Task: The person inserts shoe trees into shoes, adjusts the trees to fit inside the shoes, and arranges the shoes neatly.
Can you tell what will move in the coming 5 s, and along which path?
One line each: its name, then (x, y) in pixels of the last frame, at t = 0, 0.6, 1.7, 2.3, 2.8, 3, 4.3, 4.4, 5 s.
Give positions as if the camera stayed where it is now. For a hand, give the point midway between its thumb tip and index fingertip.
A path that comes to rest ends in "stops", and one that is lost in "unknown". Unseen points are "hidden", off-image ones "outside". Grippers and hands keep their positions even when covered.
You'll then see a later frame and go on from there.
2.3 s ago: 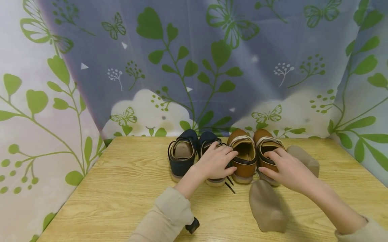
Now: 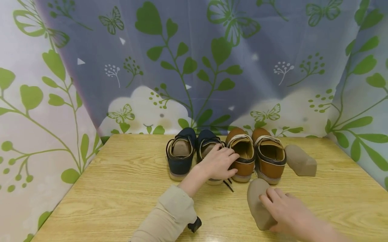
tan cardboard shoe tree: (261, 204) (260, 204) (257, 199) (257, 194) (257, 190) (258, 189) (270, 172) (271, 170) (272, 162)
right hand: (261, 211) (261, 212) (258, 205) (260, 195) (261, 188) (262, 187) (275, 168) (275, 167) (277, 160)

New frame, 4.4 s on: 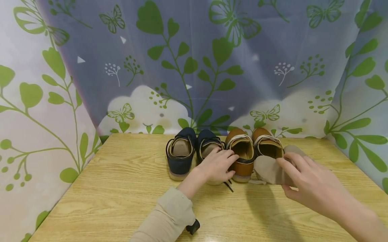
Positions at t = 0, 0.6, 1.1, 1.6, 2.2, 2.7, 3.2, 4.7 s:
tan cardboard shoe tree: (272, 170) (272, 163) (272, 156) (268, 149) (263, 149) (256, 150) (250, 148) (244, 148)
right hand: (275, 167) (278, 160) (278, 154) (270, 147) (266, 147) (260, 147) (253, 145) (246, 146)

